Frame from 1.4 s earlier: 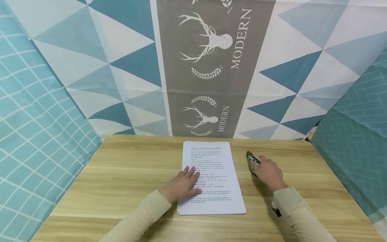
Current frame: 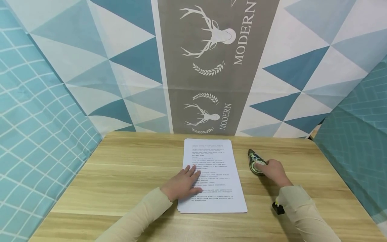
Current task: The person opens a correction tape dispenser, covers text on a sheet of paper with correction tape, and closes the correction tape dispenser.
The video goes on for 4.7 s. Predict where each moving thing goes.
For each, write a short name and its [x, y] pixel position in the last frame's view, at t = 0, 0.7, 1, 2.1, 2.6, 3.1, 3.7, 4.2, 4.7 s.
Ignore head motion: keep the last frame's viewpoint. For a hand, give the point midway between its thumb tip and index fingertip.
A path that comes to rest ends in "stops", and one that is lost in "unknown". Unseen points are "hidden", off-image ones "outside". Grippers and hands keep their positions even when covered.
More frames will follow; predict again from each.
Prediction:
green and black correction tape dispenser: [256, 163] [255, 162] [257, 161] [243, 160] [237, 161] [232, 162] [226, 164] [220, 165] [217, 167]
small dark dispenser cap: [250, 152] [247, 151] [247, 150] [229, 154] [222, 156] [217, 158] [211, 162] [205, 164] [201, 166]
right hand: [259, 168] [258, 163] [259, 161] [244, 160] [237, 161] [232, 162] [226, 163] [221, 165] [216, 167]

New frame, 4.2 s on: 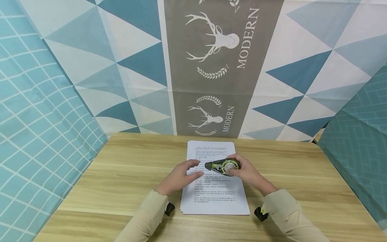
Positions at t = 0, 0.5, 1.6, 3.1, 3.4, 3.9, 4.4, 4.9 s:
small dark dispenser cap: [208, 165] [204, 167] [202, 168] [199, 167] [195, 165] [185, 165] [175, 165] [165, 167]
left hand: [199, 169] [203, 169] [202, 172] [198, 170] [194, 168] [182, 166] [172, 166] [162, 168]

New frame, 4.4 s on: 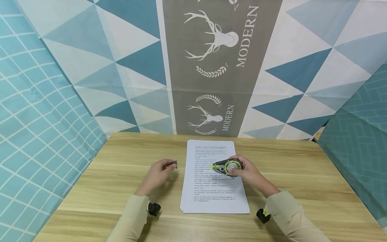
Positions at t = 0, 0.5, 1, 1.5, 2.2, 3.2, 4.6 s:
green and black correction tape dispenser: [227, 167] [228, 168] [229, 168] [230, 169] [231, 169] [234, 169] [235, 171]
small dark dispenser cap: [175, 164] [165, 166] [162, 169] [161, 170] [159, 171] hidden [159, 170]
left hand: [171, 165] [161, 167] [157, 171] [156, 171] [153, 171] [172, 163] [198, 181]

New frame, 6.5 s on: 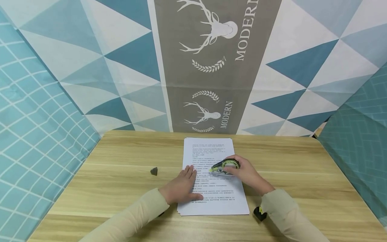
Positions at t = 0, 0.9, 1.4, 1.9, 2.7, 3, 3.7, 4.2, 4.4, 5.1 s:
green and black correction tape dispenser: [224, 167] [214, 165] [214, 165] [213, 165] [212, 163] [215, 163] [226, 163] [230, 164] [230, 164] [233, 166]
right hand: [220, 166] [208, 167] [207, 168] [207, 167] [207, 165] [210, 165] [222, 165] [226, 165] [227, 166] [230, 167]

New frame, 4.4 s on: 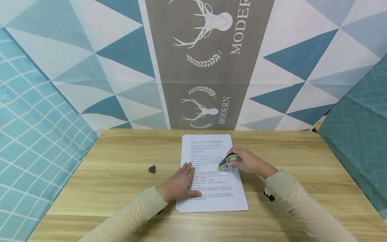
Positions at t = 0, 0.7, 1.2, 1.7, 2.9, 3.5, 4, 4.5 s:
green and black correction tape dispenser: [229, 161] [231, 162] [232, 163] [233, 168] [222, 188] [218, 187] [220, 187] [230, 186]
right hand: [225, 163] [228, 163] [229, 165] [229, 170] [217, 190] [214, 189] [216, 190] [228, 189]

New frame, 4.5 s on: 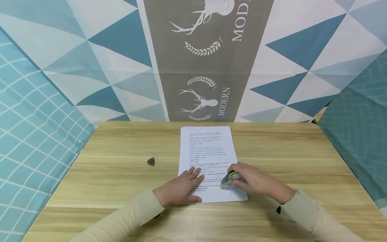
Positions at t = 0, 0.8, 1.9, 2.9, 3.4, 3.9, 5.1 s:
green and black correction tape dispenser: [230, 179] [245, 179] [249, 176] [244, 173] stops
right hand: [227, 182] [243, 181] [246, 179] [242, 168] stops

